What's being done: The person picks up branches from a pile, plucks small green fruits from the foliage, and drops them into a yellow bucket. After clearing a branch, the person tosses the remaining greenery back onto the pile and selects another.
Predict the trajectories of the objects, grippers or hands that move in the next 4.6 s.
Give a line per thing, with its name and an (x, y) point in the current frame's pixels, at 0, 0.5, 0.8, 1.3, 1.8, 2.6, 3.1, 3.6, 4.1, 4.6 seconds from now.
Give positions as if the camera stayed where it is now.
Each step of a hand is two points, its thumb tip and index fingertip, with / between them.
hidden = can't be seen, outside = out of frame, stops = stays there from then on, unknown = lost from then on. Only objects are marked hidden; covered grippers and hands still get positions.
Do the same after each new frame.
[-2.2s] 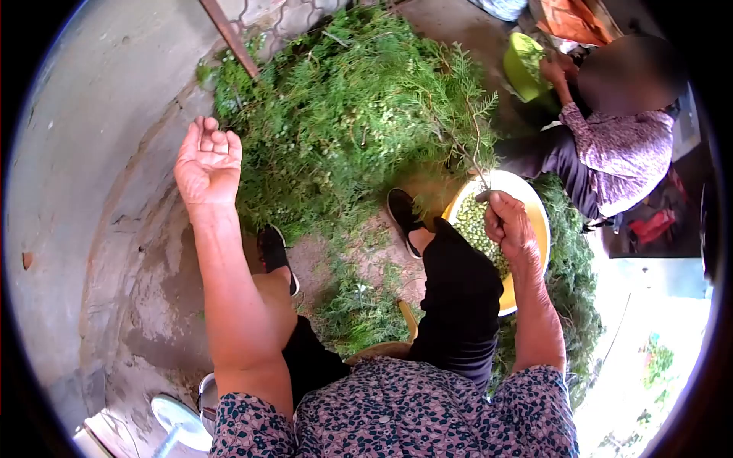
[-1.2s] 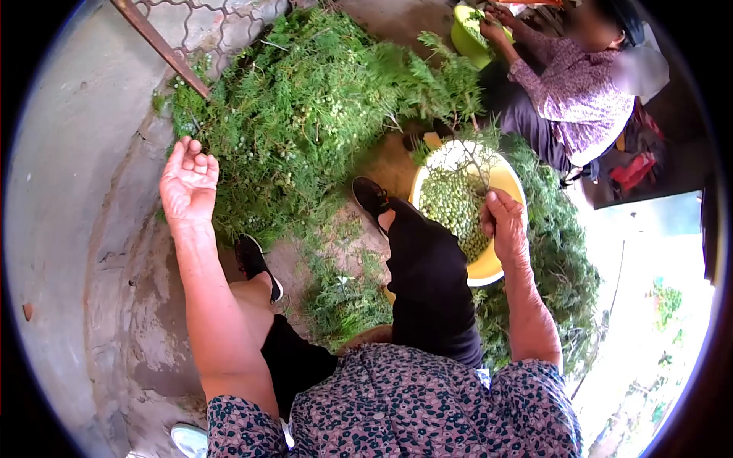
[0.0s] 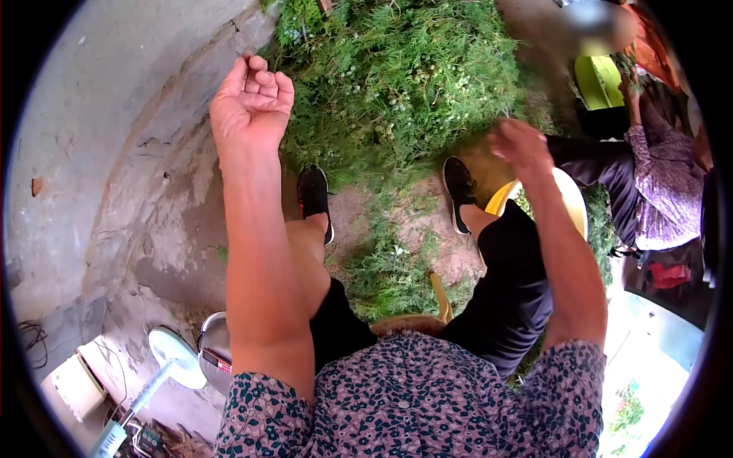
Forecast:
small cypress sprig with green fruits: hidden hidden hidden (387, 91) (393, 97) (439, 68) (468, 100) (467, 100) (479, 96) (488, 66)
left hand: (240, 59)/(247, 57) (248, 56)/(257, 50) (263, 55)/(274, 47) (278, 45)/(287, 42) (398, 73)/(369, 62) (446, 60)/(445, 66) (493, 88)/(478, 104) (467, 74)/(467, 92) (460, 67)/(468, 79) (437, 41)/(437, 43)
right hand: (506, 124)/(500, 121) (393, 105)/(392, 98) (384, 105)/(385, 93) (403, 83)/(401, 79) (444, 114)/(431, 103) (481, 96)/(481, 87) (477, 85)/(473, 81) (528, 73)/(510, 66) (503, 73)/(493, 78) (531, 72)/(522, 73)

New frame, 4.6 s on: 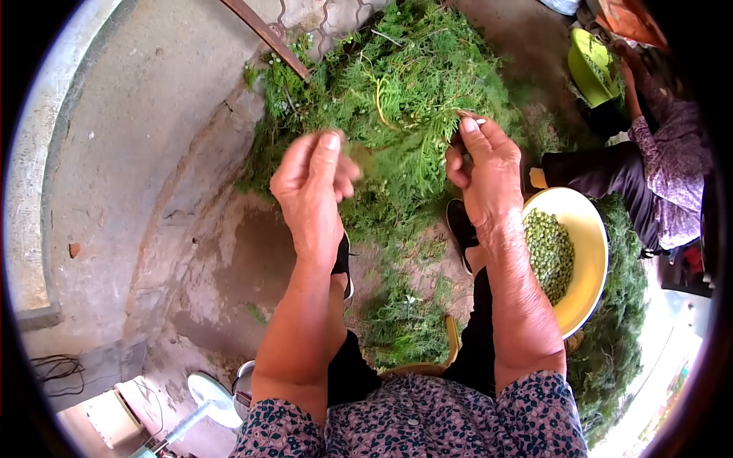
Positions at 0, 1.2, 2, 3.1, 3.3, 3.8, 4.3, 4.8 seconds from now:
small cypress sprig with green fruits: (415, 132) (340, 143) (358, 159) (354, 156) (361, 156) (360, 159) (370, 161) (374, 162)
left hand: (339, 139)/(346, 134) (356, 147)/(362, 153) (389, 162)/(384, 159) (378, 156)/(386, 160) (386, 158)/(389, 162) (389, 162)/(399, 168) (398, 170)/(406, 176) (406, 167)/(415, 175)
right hand: (464, 121)/(455, 126) (404, 170)/(398, 161) (402, 167)/(404, 150) (427, 136)/(424, 132) (409, 149)/(408, 144) (455, 130)/(438, 138) (422, 148)/(417, 146) (433, 142)/(433, 143)

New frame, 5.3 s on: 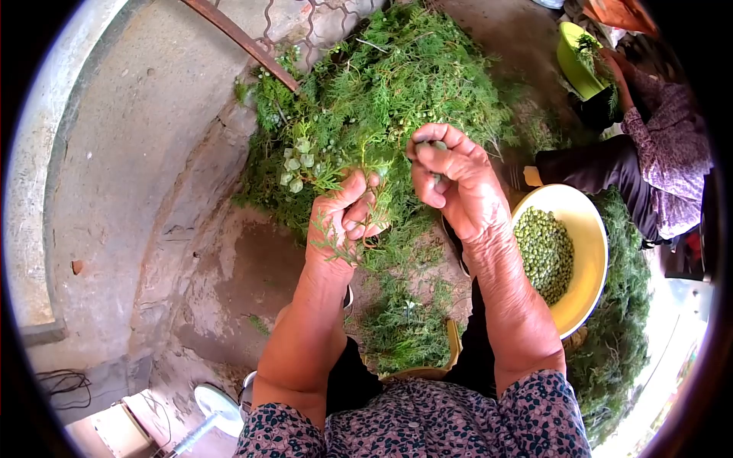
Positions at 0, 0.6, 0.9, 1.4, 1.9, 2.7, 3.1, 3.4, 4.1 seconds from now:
small cypress sprig with green fruits: (344, 177) (344, 178) (350, 174) (349, 181) (359, 181) (350, 180) stops
handful of small green fruits: (436, 158) (427, 162) (432, 164) (439, 188) (430, 166) (430, 178) (430, 184) (424, 199) (427, 200)
left hand: (350, 167)/(369, 179) (357, 166)/(370, 178) (389, 184)/(383, 186) (357, 180)/(372, 188) (367, 176)/(380, 185) (379, 180)/(393, 184) (366, 185)/(386, 197) (372, 187)/(382, 201) (382, 186)/(385, 202)
right hand: (428, 140)/(423, 138) (398, 169)/(389, 151) (403, 164)/(399, 148) (423, 152)/(418, 156) (402, 173)/(405, 159) (421, 158)/(417, 164) (431, 152)/(424, 147) (410, 177)/(394, 163) (422, 167)/(407, 163)

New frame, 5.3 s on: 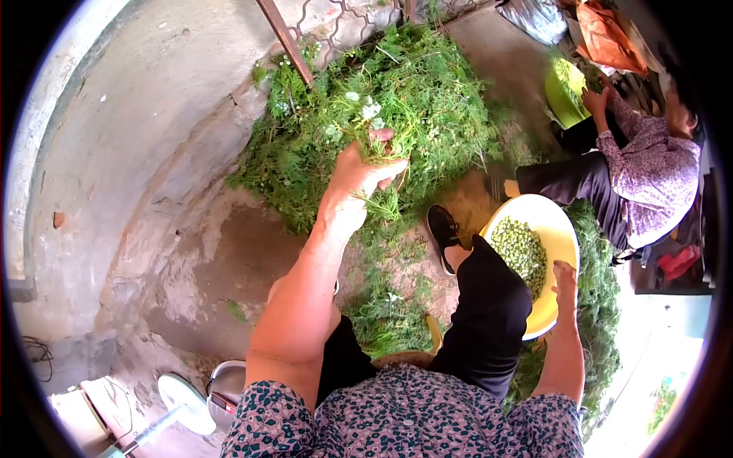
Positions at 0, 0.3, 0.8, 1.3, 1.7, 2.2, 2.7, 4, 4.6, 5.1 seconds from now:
small cypress sprig with green fruits: (372, 143) (361, 145) (371, 134) (375, 132) (410, 140) (414, 145) (410, 144) stops
left hand: (402, 158)/(396, 142) (390, 159)/(379, 134) (394, 164)/(386, 129) (387, 125)/(387, 126) (418, 144)/(418, 145) (419, 151)/(415, 145) (414, 149)/(412, 151) (406, 130)/(416, 152) (412, 132)/(424, 141) (411, 130)/(417, 142)
right hand: (557, 262)/(555, 259) (540, 228)/(536, 219) (395, 161)/(394, 148) (425, 161)/(424, 153) (419, 143)/(422, 137) (430, 148)/(433, 135) (449, 124)/(446, 121) (415, 151)/(411, 145) (421, 151)/(411, 148) (439, 142)/(434, 138)

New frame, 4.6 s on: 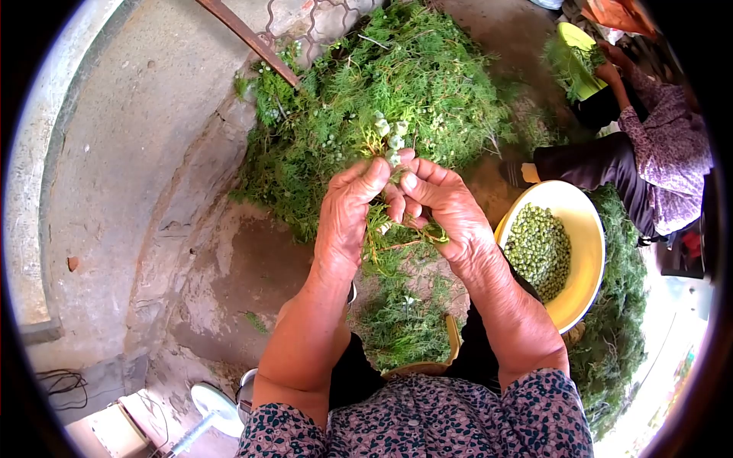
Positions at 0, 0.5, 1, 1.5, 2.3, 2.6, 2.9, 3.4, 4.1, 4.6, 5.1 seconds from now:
small cypress sprig with green fruits: (387, 169) (388, 162) (401, 162) (406, 160) (413, 160) (413, 160) (421, 164) (425, 164) (422, 157) (408, 163) (408, 162)
handful of small green fruits: hidden hidden hidden (437, 158) (467, 151) (477, 149) (496, 162) (491, 171) (483, 184) hidden hidden
left hand: (383, 158)/(407, 159) (384, 154)/(399, 160) (402, 161)/(412, 179) (404, 163)/(418, 184) (406, 165)/(420, 196) (407, 164)/(423, 192) (425, 174)/(431, 179) (422, 180)/(423, 179) (419, 172)/(422, 171) (407, 175)/(410, 180) (412, 176)/(413, 187)
right hand: (402, 174)/(391, 171) (424, 161)/(418, 156) (422, 163)/(414, 164) (443, 152)/(440, 142) (459, 142)/(457, 143) (501, 129)/(481, 126) (504, 126)/(492, 125) (475, 131)/(468, 127) (460, 147)/(452, 141) (488, 124)/(485, 122) (442, 152)/(431, 143)

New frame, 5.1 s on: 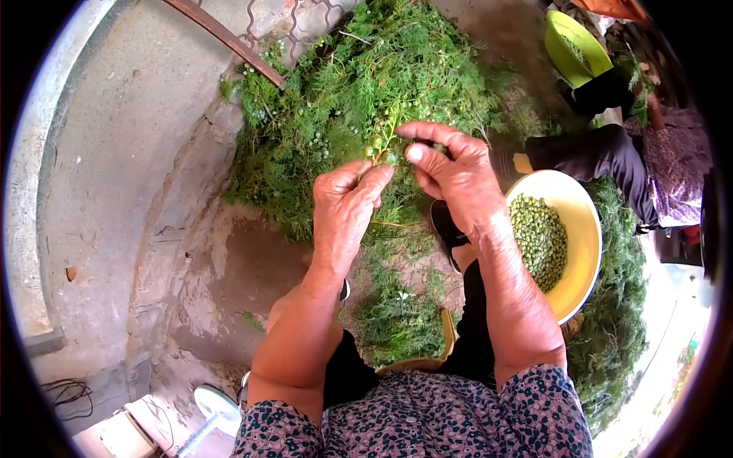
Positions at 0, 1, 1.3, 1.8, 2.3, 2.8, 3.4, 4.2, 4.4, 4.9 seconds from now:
small cypress sprig with green fruits: (383, 158) (381, 159) (378, 163) (347, 165) (354, 160) (363, 162) (371, 164) (384, 178) (386, 175) (391, 176)
left hand: (387, 172)/(388, 183) (380, 173)/(373, 188) (379, 174)/(375, 185) (370, 182)/(373, 177) (372, 184)/(375, 178) (383, 193)/(382, 181) (392, 197)/(386, 188) (378, 188)/(378, 184) (384, 187)/(383, 179) (392, 193)/(388, 198)
right hand: (415, 146)/(405, 137) (388, 170)/(398, 155) (425, 140)/(416, 147) (394, 166)/(389, 146) (397, 157)/(394, 164) (412, 158)/(409, 166) (414, 160)/(412, 165) (452, 127)/(445, 138) (417, 164)/(411, 156) (407, 181)/(400, 169)

